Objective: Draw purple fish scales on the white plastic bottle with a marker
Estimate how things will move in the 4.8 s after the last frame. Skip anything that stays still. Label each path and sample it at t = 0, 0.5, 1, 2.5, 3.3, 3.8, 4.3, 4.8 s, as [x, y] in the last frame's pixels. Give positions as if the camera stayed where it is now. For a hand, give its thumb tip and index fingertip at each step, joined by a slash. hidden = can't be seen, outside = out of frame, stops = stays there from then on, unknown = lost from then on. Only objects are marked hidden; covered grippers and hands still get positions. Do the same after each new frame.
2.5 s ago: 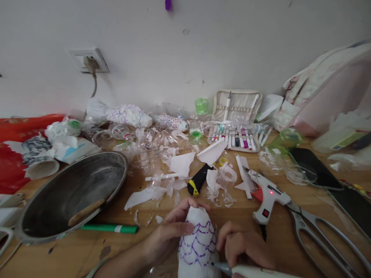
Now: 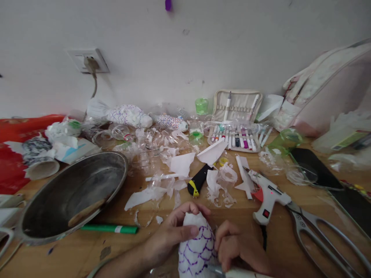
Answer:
white marker with purple tip: [246, 274] [248, 274] [255, 275] [268, 274] [239, 275] [238, 277] [238, 277] [248, 277]
right hand: outside/[224, 276] outside/[226, 276] outside/[226, 274] outside/[232, 272] outside/[219, 273] outside outside outside

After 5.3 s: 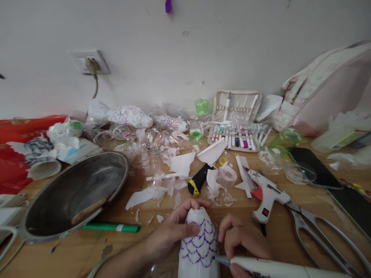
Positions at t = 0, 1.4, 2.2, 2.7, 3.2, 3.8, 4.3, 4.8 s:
white marker with purple tip: [272, 269] [266, 267] [259, 269] [265, 270] [272, 269] [274, 268] [274, 265] [276, 263]
left hand: [201, 231]/[198, 213] [196, 224]/[196, 213] [199, 216]/[196, 218] [198, 216]/[196, 219] stops
right hand: [231, 260]/[229, 264] [235, 261]/[233, 260] [227, 265]/[225, 262] [234, 267]/[230, 265] [235, 263]/[234, 265] [234, 258]/[233, 260] [231, 252]/[232, 255] [233, 249]/[233, 253]

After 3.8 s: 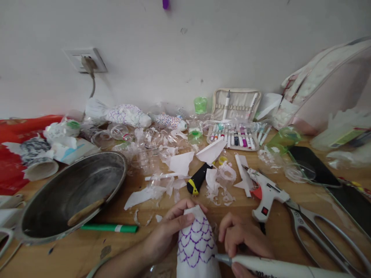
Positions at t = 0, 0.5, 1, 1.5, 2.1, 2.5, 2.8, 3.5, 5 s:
white marker with purple tip: [274, 268] [273, 265] [275, 263] [260, 267] [237, 268] [231, 267] [226, 264] [233, 262] hidden
left hand: [195, 217]/[194, 219] [194, 217]/[194, 219] [194, 216]/[195, 218] [194, 212]/[194, 215] [201, 227]/[202, 218] [201, 223]/[205, 216] stops
right hand: [233, 258]/[232, 260] [230, 252]/[231, 255] [232, 249]/[233, 253] [237, 265]/[235, 261] [228, 277]/[223, 266] [224, 275]/[222, 266] [227, 276]/[223, 269] [232, 269]/[226, 266] unknown

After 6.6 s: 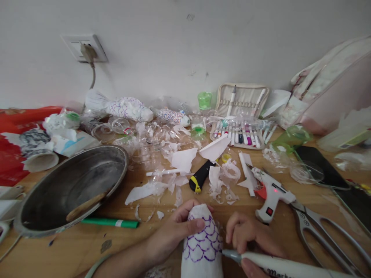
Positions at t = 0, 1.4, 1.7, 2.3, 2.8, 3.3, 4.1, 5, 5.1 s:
white marker with purple tip: [279, 266] [227, 272] [222, 272] [227, 274] [244, 273] [258, 271] [250, 273] [238, 275] [237, 274]
right hand: [243, 254]/[241, 258] outside outside outside outside/[235, 275] outside/[223, 262] outside/[244, 273] outside outside/[229, 277]

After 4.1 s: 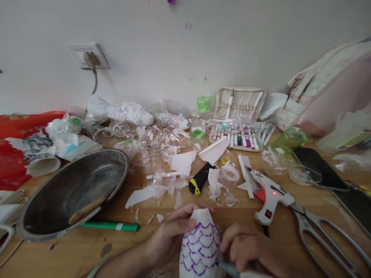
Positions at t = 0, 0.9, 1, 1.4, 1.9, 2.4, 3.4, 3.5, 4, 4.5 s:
white marker with purple tip: [248, 274] [236, 276] [235, 276] outside [255, 277] [258, 274] [264, 277] [264, 277] [250, 276] [241, 274]
left hand: [198, 223]/[202, 220] [204, 223]/[207, 217] [204, 222]/[207, 217] [203, 223]/[207, 216] [203, 223]/[208, 216] [204, 223]/[208, 216] [204, 225]/[207, 219] [205, 227]/[207, 219] [198, 222]/[200, 213] [202, 231]/[207, 215]
right hand: outside/[241, 274] outside outside outside outside/[235, 277] [239, 264]/[235, 265] outside/[243, 273] outside/[243, 274] outside/[234, 277] outside/[228, 273]

